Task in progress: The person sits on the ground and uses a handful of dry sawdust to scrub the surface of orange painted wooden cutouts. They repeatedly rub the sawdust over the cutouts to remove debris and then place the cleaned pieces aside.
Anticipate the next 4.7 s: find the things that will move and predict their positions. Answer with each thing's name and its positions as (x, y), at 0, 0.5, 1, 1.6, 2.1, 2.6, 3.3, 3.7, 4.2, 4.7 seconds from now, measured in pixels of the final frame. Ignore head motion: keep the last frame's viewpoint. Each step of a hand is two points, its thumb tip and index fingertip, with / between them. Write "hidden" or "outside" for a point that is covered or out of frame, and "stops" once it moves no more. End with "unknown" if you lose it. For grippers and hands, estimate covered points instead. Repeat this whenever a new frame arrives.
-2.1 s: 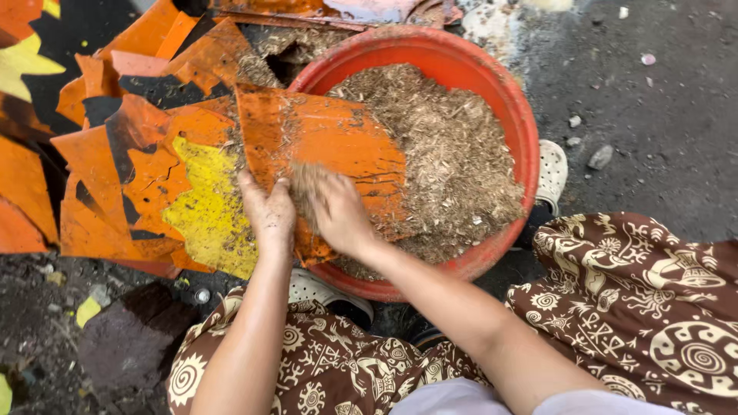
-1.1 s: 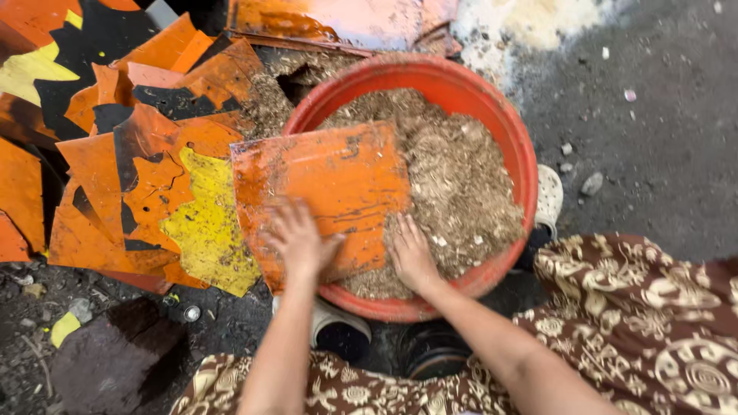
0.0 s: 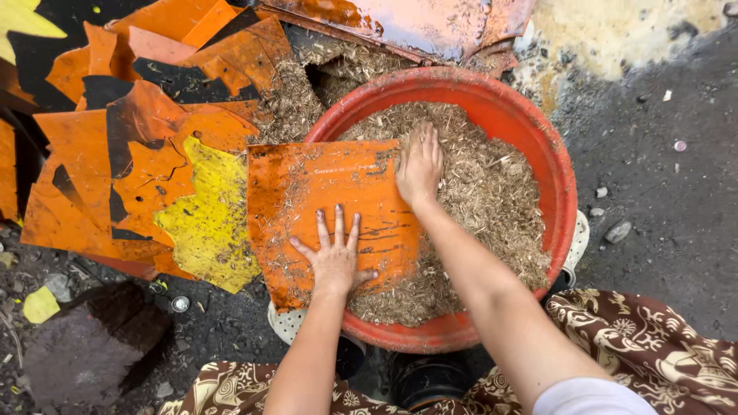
orange rectangular painted cutout: (333, 217) (342, 218) (343, 224) (340, 216) (346, 212) (345, 221) (345, 219) (355, 210) (358, 213) (415, 216)
handful of sawdust: (420, 156) (395, 161) (420, 158) (417, 182) (419, 173) (352, 172) (457, 225) (496, 226) (495, 226) (536, 190)
left hand: (377, 281)/(356, 216) (377, 280)/(355, 215) (378, 283)/(356, 216) (380, 281)/(357, 215) (384, 275)/(362, 211) (381, 281)/(361, 217) (362, 281)/(331, 222) (299, 276)/(277, 266) (244, 238)/(226, 207) (476, 134)/(474, 125)
right hand: (404, 155)/(414, 131) (380, 168)/(387, 143) (400, 154)/(413, 131) (406, 184)/(422, 158) (403, 178)/(421, 153) (355, 160)/(367, 138) (450, 244)/(432, 208) (479, 251)/(497, 203) (482, 239)/(503, 206) (514, 197)/(551, 163)

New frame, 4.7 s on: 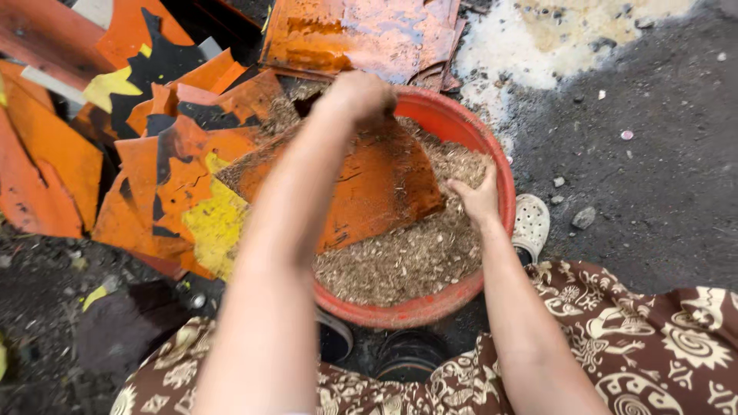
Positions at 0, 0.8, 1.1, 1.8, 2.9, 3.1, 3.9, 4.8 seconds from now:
orange rectangular painted cutout: (346, 187) (353, 181) (333, 181) (322, 183) (322, 181) (320, 183) (316, 206) (320, 205)
handful of sawdust: (469, 175) (446, 192) (413, 196) (397, 212) (392, 138) (435, 176) (428, 170) (399, 159)
left hand: (380, 120)/(382, 115) (310, 205)/(277, 200) (341, 225)/(299, 183) (359, 232)/(331, 180) (357, 236)/(330, 186) (355, 236)/(328, 185) (270, 230)/(255, 223) (366, 254)/(336, 202)
right hand: (447, 181)/(482, 153) (426, 193)/(448, 175) (395, 199)/(415, 178) (378, 199)/(398, 175) (372, 153)/(383, 132) (411, 178)/(424, 157) (417, 180)/(441, 159) (380, 162)/(387, 145)

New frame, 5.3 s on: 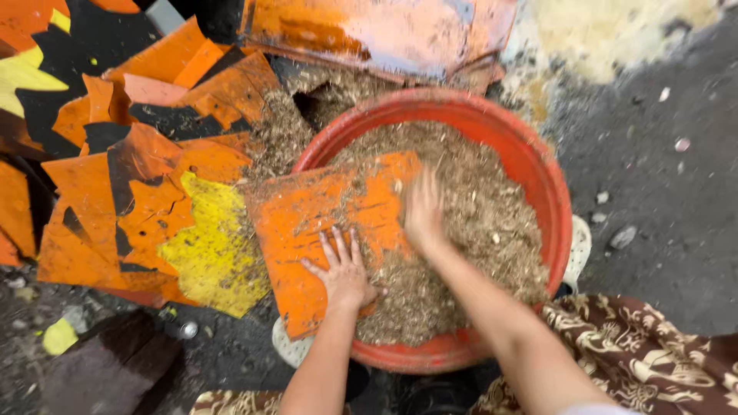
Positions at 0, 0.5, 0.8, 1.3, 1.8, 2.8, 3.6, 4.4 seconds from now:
handful of sawdust: (422, 202) (408, 160) (346, 176) (374, 167) (400, 157) (321, 201) (418, 250) (473, 210)
left hand: (389, 291)/(350, 228) (389, 295)/(355, 231) (388, 293)/(354, 229) (389, 295)/(354, 231) (390, 294)/(355, 230) (390, 292)/(362, 242) (298, 275)/(271, 274) (262, 265)/(244, 258)
right hand: (407, 190)/(410, 158) (381, 160)/(381, 137) (338, 177)/(346, 144) (350, 177)/(363, 144) (376, 180)/(393, 148) (318, 220)/(325, 182) (382, 253)/(404, 219) (455, 206)/(465, 175)

